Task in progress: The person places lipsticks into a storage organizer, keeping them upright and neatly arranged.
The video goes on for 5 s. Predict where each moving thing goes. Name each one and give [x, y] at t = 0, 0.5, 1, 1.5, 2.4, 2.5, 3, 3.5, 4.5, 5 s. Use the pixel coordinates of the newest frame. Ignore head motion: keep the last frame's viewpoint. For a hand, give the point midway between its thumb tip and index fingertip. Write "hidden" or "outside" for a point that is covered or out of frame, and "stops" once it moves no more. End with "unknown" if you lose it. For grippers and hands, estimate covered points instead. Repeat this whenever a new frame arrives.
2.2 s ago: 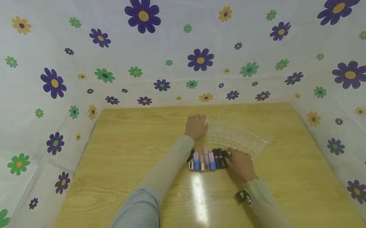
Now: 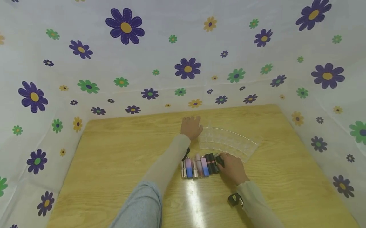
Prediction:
black lipstick with gold trim: [220, 161] [223, 162] [235, 160] [246, 151] [255, 145] [254, 145] [254, 145] [251, 148] stops
right hand: [211, 157] [216, 160] [225, 156] [236, 149] [245, 142] [245, 142] [245, 142] [242, 145] [220, 147] [206, 156]

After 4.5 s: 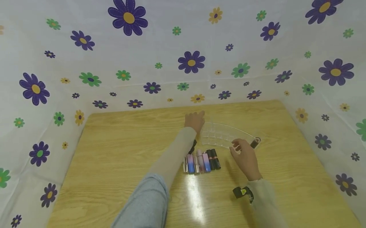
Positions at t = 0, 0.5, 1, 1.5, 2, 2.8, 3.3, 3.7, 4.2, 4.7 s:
black lipstick with pink band: [216, 159] [215, 157] [215, 158] [216, 155] [222, 143] [223, 125] [222, 126] [220, 127] stops
right hand: [223, 144] [208, 152] [208, 151] [209, 153] [213, 142] [214, 124] [213, 125] [211, 126] [211, 126] [214, 135]

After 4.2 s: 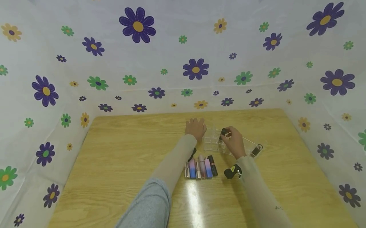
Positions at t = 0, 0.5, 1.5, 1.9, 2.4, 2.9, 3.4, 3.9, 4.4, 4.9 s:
black lipstick with pink band: [213, 166] [213, 166] [214, 165] [214, 165] [210, 157] [211, 158] [212, 160] stops
pink and blue gradient lipstick: [208, 168] [208, 168] [208, 168] [208, 168] [208, 167] [207, 164] [208, 162] [210, 162] [211, 163] [213, 160]
right hand: [214, 132] [216, 140] [205, 160] [207, 161] [203, 161] [202, 161] [202, 160] [202, 160] [202, 163] [204, 158]

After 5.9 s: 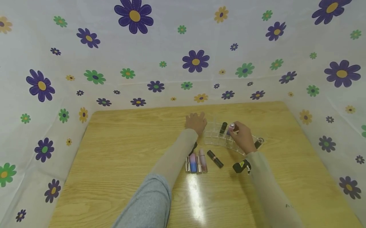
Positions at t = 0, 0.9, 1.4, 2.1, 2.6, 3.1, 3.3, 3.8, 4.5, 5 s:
pale pink lip gloss tube: [203, 161] [203, 161] [202, 159] [204, 156] [204, 156] [220, 141] [230, 137] [240, 137] [242, 132] [240, 129]
right hand: [221, 129] [224, 132] [195, 159] [197, 157] [199, 154] [212, 141] [221, 137] [231, 135] [231, 130] [229, 127]

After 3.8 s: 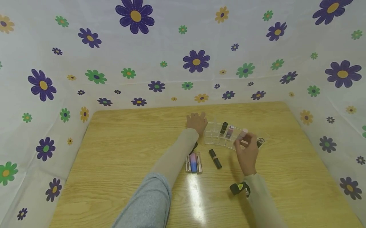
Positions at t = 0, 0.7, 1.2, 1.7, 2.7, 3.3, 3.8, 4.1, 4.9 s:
pale pink lip gloss tube: [241, 137] [242, 133] [240, 129] [239, 131] stops
shiny rose gold lipstick: [200, 165] [200, 165] [200, 165] [200, 165] [200, 165] [199, 163] [201, 160] [202, 161] [218, 149]
right hand: [231, 135] [232, 131] [230, 127] [229, 127] [222, 133] [191, 159] [192, 159] [194, 158] [210, 143]

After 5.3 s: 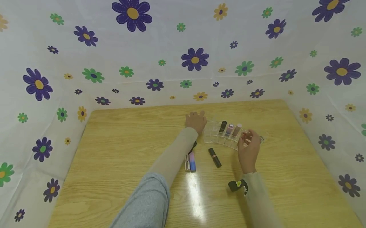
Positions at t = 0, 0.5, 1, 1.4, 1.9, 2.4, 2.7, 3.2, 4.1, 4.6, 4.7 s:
pink and blue gradient lipstick: [192, 161] [192, 161] [192, 161] [192, 161] [192, 161] [192, 161] [196, 159] [199, 157] [209, 141] [210, 124] [209, 124]
right hand: [235, 132] [238, 127] [236, 128] [236, 129] [222, 137] [186, 159] [188, 159] [192, 157] [202, 136] [203, 120] [202, 120]

